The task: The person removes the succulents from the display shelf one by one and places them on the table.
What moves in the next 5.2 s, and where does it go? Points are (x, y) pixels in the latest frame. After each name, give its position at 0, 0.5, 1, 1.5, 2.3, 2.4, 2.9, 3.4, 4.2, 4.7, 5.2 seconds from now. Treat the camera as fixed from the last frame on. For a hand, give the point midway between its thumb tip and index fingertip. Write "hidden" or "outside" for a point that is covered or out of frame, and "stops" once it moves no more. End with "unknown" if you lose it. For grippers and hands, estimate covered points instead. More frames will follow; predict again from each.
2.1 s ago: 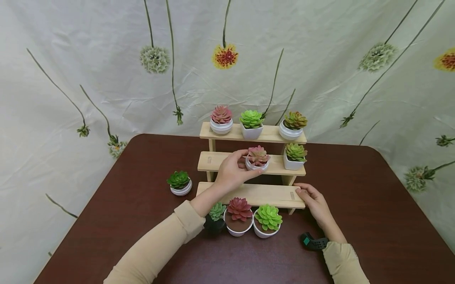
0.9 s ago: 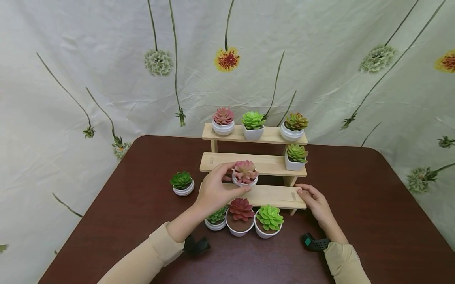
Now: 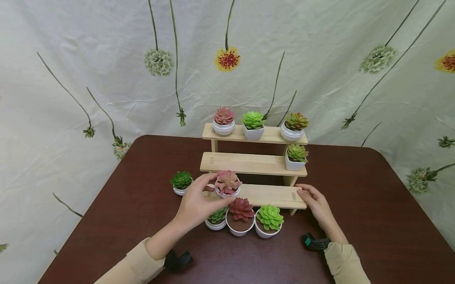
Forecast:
peach-pink succulent in round white pot: (227, 185) (210, 188) (195, 191) (185, 196) (183, 201) (184, 202) (186, 204) (189, 201) stops
left hand: (220, 186) (201, 189) (185, 191) (177, 198) (174, 204) (174, 204) (174, 201) (189, 184) (237, 164) (256, 155) (276, 154)

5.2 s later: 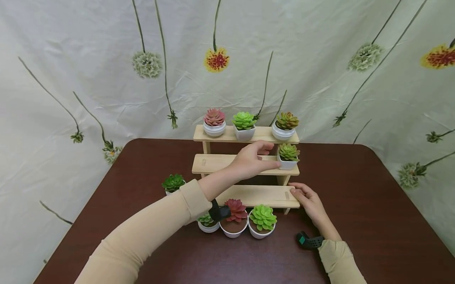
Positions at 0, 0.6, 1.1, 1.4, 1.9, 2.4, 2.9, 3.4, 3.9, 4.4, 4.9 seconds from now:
olive-green succulent in square white pot: (288, 156) (289, 156) (289, 156) (289, 156) (288, 157) (283, 159) (272, 159) (255, 162) (228, 161) (199, 159) (180, 157)
left hand: (268, 154) (279, 154) (280, 154) (278, 153) (276, 155) (271, 156) (260, 156) (242, 159) (215, 157) (186, 156) (168, 155)

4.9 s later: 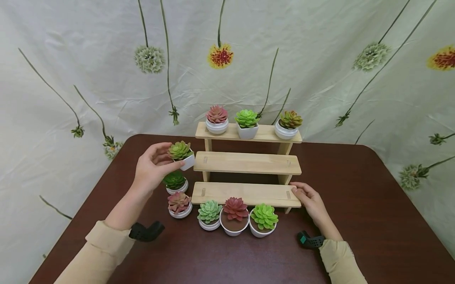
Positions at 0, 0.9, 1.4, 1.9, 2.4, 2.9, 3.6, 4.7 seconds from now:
olive-green succulent in square white pot: (182, 155) (182, 159) (185, 163) stops
left hand: (169, 152) (170, 157) (174, 161) (175, 162) (177, 153) (186, 137) (202, 120) (206, 125)

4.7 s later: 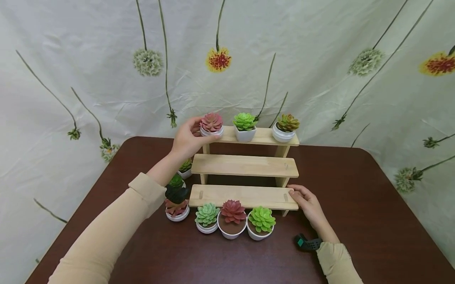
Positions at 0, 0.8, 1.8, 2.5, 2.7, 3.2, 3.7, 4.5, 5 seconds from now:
rose-pink succulent in round ribbed white pot: (212, 126) (187, 147) (155, 168) (148, 175) (149, 176) (154, 179) stops
left hand: (204, 127) (179, 147) (149, 167) (139, 173) (140, 175) (145, 178) (144, 176) (155, 146) (186, 128)

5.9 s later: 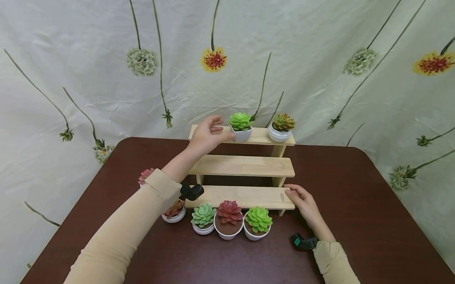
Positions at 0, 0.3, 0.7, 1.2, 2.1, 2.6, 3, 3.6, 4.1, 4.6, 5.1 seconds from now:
bright green succulent in square white pot: (241, 127) (241, 127) (240, 127) (229, 129) (207, 155) (196, 180) (187, 192) (183, 207) (179, 215) (176, 220) (177, 223)
left hand: (219, 124) (225, 124) (228, 126) (217, 128) (195, 155) (184, 181) (177, 193) (174, 208) (170, 216) (166, 222) (167, 225)

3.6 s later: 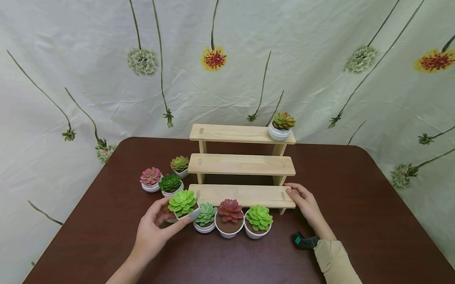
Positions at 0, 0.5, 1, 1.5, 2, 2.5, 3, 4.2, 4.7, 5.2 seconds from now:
bright green succulent in square white pot: (183, 206) (180, 213) (177, 219) (178, 221) stops
left hand: (175, 206) (171, 214) (167, 220) (168, 224) (168, 225) (165, 222) (163, 201) (195, 145) (203, 129) (215, 123)

